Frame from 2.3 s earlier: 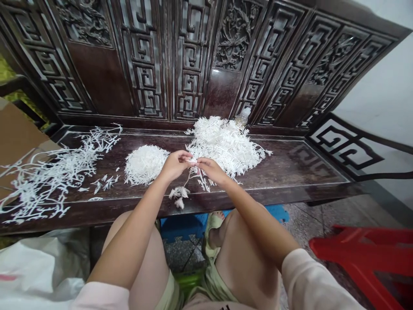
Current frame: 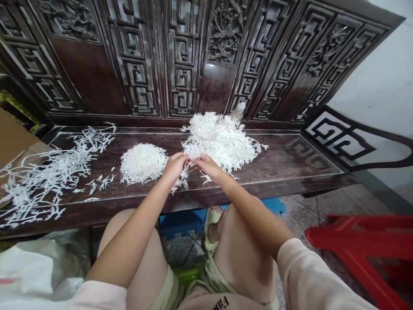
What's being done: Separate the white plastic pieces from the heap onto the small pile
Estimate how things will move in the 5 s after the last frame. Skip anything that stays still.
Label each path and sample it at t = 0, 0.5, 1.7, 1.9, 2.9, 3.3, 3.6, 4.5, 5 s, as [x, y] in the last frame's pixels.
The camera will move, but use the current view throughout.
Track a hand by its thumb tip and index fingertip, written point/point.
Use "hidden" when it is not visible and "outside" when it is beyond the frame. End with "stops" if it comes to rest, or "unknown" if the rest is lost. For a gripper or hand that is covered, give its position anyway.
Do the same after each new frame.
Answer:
white branched plastic sprig: [192, 171] [194, 172] [198, 176] [199, 176] [203, 176] [199, 178] stops
left hand: [188, 155]/[188, 159] [190, 157]/[188, 163] [190, 157]/[191, 159] [191, 151]/[191, 164] [154, 148]/[155, 151] [182, 152]/[184, 155] [179, 152]/[178, 156] [146, 146]/[145, 142] [188, 154]/[189, 159]
right hand: [191, 159]/[192, 162] [193, 159]/[193, 163] [198, 158]/[198, 165] [199, 158]/[199, 165] [203, 159]/[203, 166] [196, 160]/[199, 165] [199, 159]/[200, 165] [199, 159]/[200, 167] [196, 160]/[197, 167]

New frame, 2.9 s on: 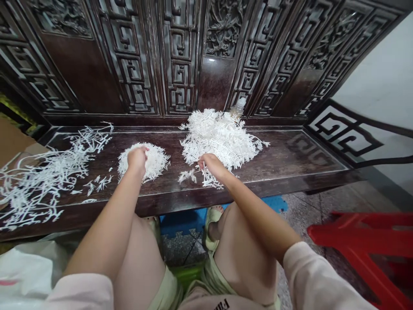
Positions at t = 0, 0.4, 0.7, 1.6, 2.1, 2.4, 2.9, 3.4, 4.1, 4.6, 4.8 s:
left hand: [151, 147]/[152, 151] [180, 151]/[181, 154] [176, 151]/[175, 155] [142, 145]/[142, 140] [185, 153]/[187, 158] [190, 158]/[187, 164] [184, 150]/[185, 156] [139, 148]/[141, 152] [149, 152]/[149, 153] [145, 156]/[148, 151] [146, 155]/[149, 149]
right hand: [201, 157]/[201, 164] [194, 158]/[197, 163] [196, 157]/[198, 164] [197, 158]/[198, 165] [194, 159]/[195, 166] [194, 159]/[195, 166] [193, 156]/[193, 164] [201, 155]/[202, 162] [192, 162]/[195, 169] stops

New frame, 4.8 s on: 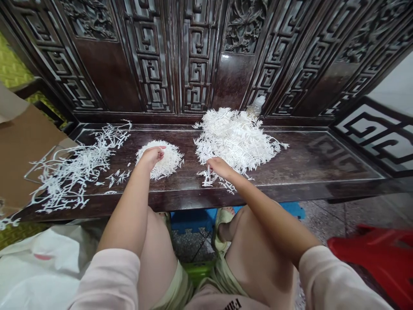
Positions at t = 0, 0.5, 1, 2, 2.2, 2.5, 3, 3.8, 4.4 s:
left hand: [163, 153]/[165, 148] [158, 151]/[158, 149] [164, 152]/[164, 147] [167, 151]/[164, 145] [166, 150]/[164, 145] [166, 149]/[164, 145] [166, 148]/[165, 145] [170, 149]/[167, 147] [163, 148]/[166, 148]

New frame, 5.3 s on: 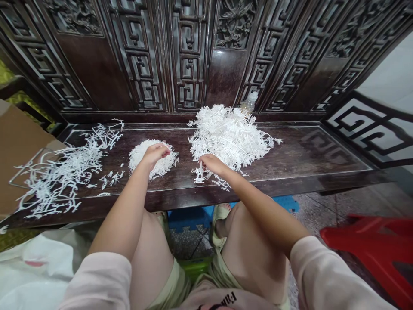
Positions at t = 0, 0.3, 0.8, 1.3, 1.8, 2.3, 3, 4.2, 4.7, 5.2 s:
white branched plastic sprig: [203, 173] [206, 173] [205, 173] [205, 174] [204, 174] [212, 170] [211, 172] stops
left hand: [170, 150]/[170, 148] [193, 160]/[192, 159] [195, 166]/[193, 163] [196, 164]/[196, 163] [198, 161]/[195, 161] [192, 155]/[190, 152] [184, 154]/[181, 152] [201, 161]/[200, 161] [198, 160]/[196, 161] [195, 158]/[196, 160]
right hand: [200, 159]/[202, 166] [194, 160]/[196, 162] [194, 162]/[200, 167] [196, 159]/[201, 165] [201, 159]/[201, 162] [209, 151]/[208, 151] [199, 156]/[198, 156] [201, 159]/[199, 158] [197, 161]/[199, 163] [199, 158]/[202, 163]

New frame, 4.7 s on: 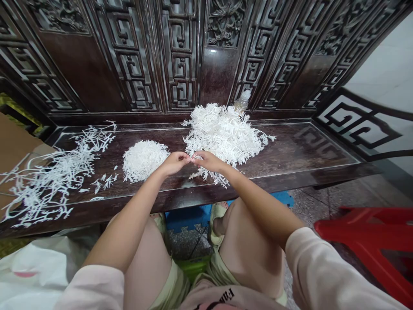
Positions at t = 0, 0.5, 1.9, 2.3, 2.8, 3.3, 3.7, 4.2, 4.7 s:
white branched plastic sprig: [206, 172] [205, 172] [201, 173] [200, 170] [200, 172] [198, 170] [198, 170] [198, 167] [198, 165]
left hand: [192, 160]/[191, 161] [190, 158]/[190, 160] [148, 152]/[144, 154] [195, 159]/[193, 165] [189, 153]/[190, 157] [191, 154]/[190, 160] [189, 156]/[189, 160] [188, 151]/[190, 155] [190, 150]/[189, 153]
right hand: [192, 161]/[194, 163] [194, 158]/[197, 163] [193, 160]/[194, 156] [191, 162]/[193, 152] [189, 159]/[192, 159] [190, 159]/[193, 163] [193, 158]/[195, 164] [195, 154]/[193, 162] [197, 154]/[195, 160]

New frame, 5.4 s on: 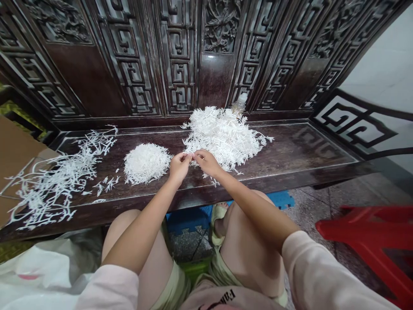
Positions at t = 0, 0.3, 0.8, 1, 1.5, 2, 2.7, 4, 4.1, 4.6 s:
white branched plastic sprig: [199, 167] [200, 169] [200, 169] [199, 169] [202, 167] [204, 170] [201, 173] [213, 165] [214, 167] [201, 172]
left hand: [193, 154]/[192, 158] [191, 156]/[191, 159] [191, 152]/[190, 161] [190, 153]/[189, 161] [190, 158]/[190, 164] [156, 153]/[153, 153] [191, 156]/[190, 158] [195, 162]/[196, 163] [192, 159]/[193, 159] [153, 160]/[148, 154]
right hand: [193, 154]/[193, 161] [193, 155]/[192, 161] [194, 155]/[193, 162] [193, 155]/[193, 161] [202, 149]/[200, 155] [192, 157]/[190, 162] [191, 157]/[191, 164] [212, 143]/[209, 148] [212, 142]/[210, 147] [189, 160]/[189, 162]

